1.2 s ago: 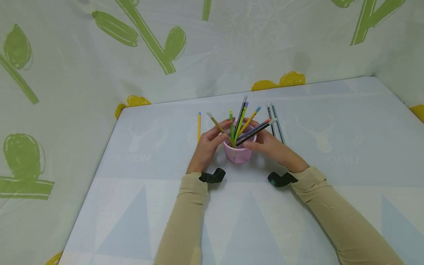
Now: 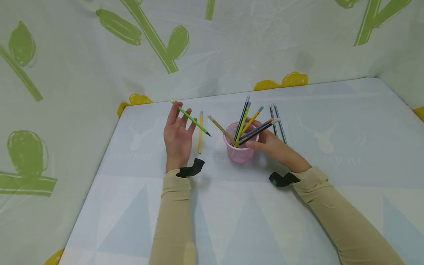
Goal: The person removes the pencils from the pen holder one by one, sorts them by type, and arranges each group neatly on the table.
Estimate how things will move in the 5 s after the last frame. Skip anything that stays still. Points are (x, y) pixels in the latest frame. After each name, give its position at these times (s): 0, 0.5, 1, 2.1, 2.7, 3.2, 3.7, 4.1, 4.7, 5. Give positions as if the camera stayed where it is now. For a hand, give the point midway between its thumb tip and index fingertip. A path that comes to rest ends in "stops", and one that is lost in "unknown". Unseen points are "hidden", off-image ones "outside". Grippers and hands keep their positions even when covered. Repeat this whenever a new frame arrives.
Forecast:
green pencil: (190, 118) (191, 124) (190, 129) (192, 132) (195, 128) stops
left hand: (177, 110) (186, 113) (188, 118) (191, 126) (194, 130) (199, 129) (202, 128) (200, 126) (212, 122) (221, 126)

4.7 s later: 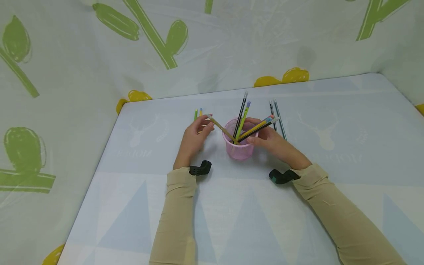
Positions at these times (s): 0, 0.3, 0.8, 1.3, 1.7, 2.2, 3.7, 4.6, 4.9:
black striped pencil: (259, 130) (259, 130) (259, 130) (259, 130) (259, 123) (262, 119) (293, 109) (290, 110) (292, 113)
left hand: (211, 119) (220, 123) (225, 126) (229, 127) (231, 124) (232, 124) (233, 129) stops
right hand: (244, 130) (244, 130) (244, 131) (249, 124) (251, 123) (256, 112) (291, 96) (288, 106) (292, 108)

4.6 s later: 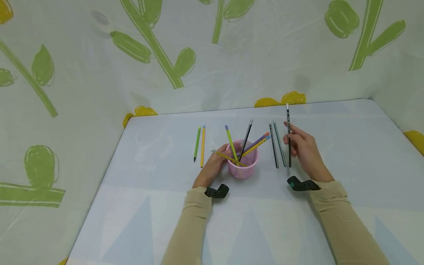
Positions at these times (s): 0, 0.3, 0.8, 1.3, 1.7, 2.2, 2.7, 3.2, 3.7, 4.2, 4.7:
right hand: (287, 128) (290, 129) (294, 132) (291, 137) (287, 138) (286, 139) (286, 139) (287, 136) (285, 132) (271, 136) (259, 143)

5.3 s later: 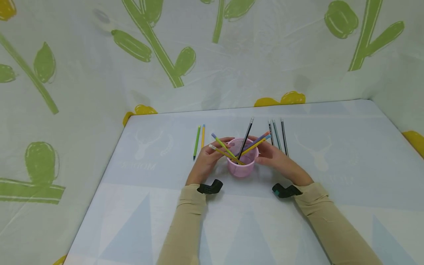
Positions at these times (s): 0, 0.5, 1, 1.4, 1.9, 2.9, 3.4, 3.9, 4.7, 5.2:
lime pencil with purple eraser: (225, 147) (224, 148) (215, 146) (195, 139) (189, 139) (185, 144) stops
left hand: (229, 148) (225, 148) (211, 140) (187, 129) (183, 130) (185, 139) (187, 144) (189, 149) (192, 144) (194, 142)

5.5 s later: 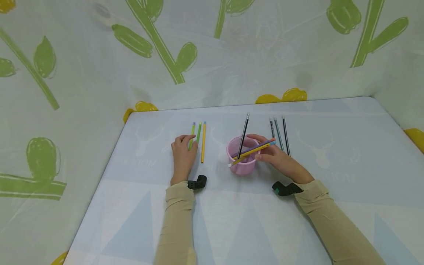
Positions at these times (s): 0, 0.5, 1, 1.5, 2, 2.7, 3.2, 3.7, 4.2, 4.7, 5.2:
black striped pencil: (243, 135) (243, 135) (243, 135) (243, 135) (243, 135) (243, 135) (240, 136) (243, 136) (258, 130) (299, 117) (307, 131)
left hand: (194, 139) (202, 137) (213, 134) (226, 135) (232, 139) (235, 142) (234, 142) (234, 142) (236, 143) stops
right hand: (251, 147) (251, 146) (251, 146) (251, 146) (251, 146) (249, 143) (241, 138) (242, 134) (260, 124) (306, 110) (309, 121)

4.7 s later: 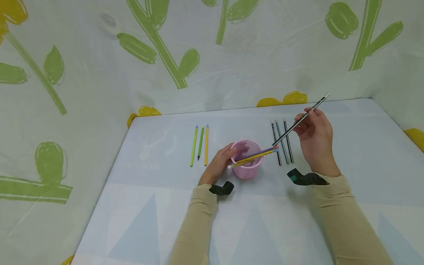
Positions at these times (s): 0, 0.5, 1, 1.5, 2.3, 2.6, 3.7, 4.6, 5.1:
black striped pencil: (301, 119) (309, 133) (299, 136) (292, 139) stops
right hand: (307, 112) (310, 123) (297, 132) (289, 135) (290, 135) (291, 133) (273, 141) (252, 153) (249, 159)

